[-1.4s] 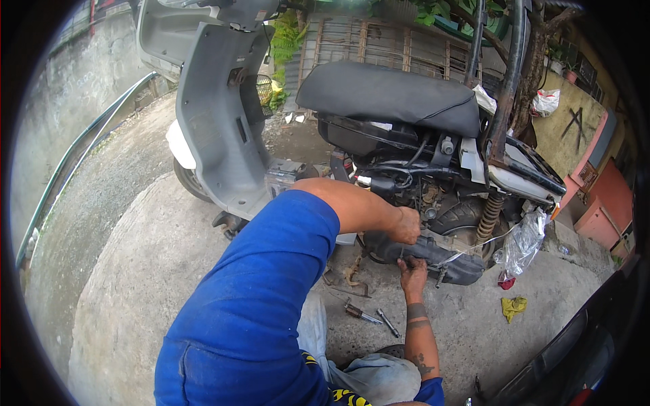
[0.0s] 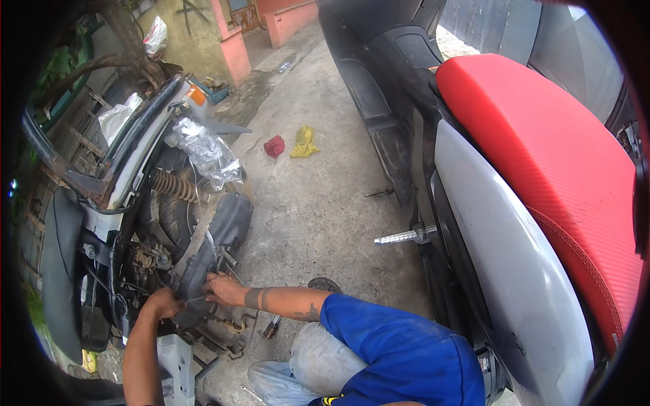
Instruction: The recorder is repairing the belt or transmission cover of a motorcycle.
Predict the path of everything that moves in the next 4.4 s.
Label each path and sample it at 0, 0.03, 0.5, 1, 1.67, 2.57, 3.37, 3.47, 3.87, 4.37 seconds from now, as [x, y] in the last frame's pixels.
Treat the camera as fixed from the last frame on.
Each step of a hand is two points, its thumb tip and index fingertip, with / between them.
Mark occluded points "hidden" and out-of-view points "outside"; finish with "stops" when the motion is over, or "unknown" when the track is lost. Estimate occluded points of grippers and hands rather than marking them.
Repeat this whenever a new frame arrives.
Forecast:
left hand: [184, 308]/[175, 305] [182, 309]/[175, 305] [190, 311]/[184, 315] [181, 298]/[174, 295] [180, 313]/[177, 313] [182, 295]/[179, 297] [175, 302]/[175, 296] [182, 300]/[179, 293] [180, 303]/[178, 293] [181, 304]/[176, 301]

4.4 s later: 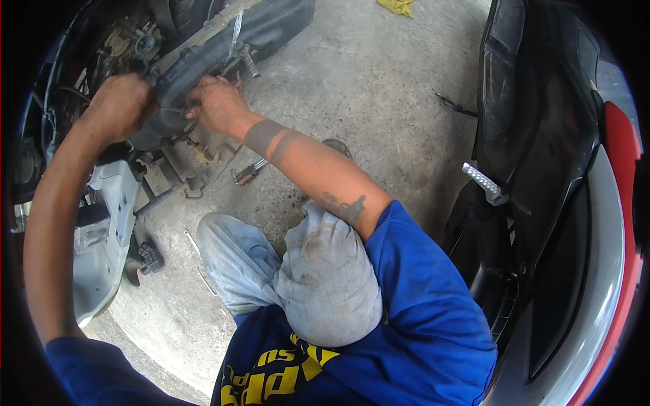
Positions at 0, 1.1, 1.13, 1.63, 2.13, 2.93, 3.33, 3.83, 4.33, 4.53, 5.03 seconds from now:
screwdriver with dark handle: [165, 109] [177, 105] [174, 105] [173, 106] [168, 104] [168, 100] [167, 101] [165, 102] [164, 102] stops
left hand: [149, 115]/[144, 108] [155, 111]/[153, 103] [161, 104]/[160, 96] [153, 110]/[152, 99] [148, 106]/[146, 97] [164, 97]/[154, 77] [142, 70]/[144, 75] [141, 63]/[150, 66] [131, 61]/[144, 70] [120, 82]/[138, 86] [143, 75]/[127, 92]
right hand: [191, 117]/[190, 106] [193, 119]/[197, 104] [194, 119]/[198, 103] [189, 118]/[195, 102] [186, 120]/[195, 103] [191, 117]/[201, 102] stops

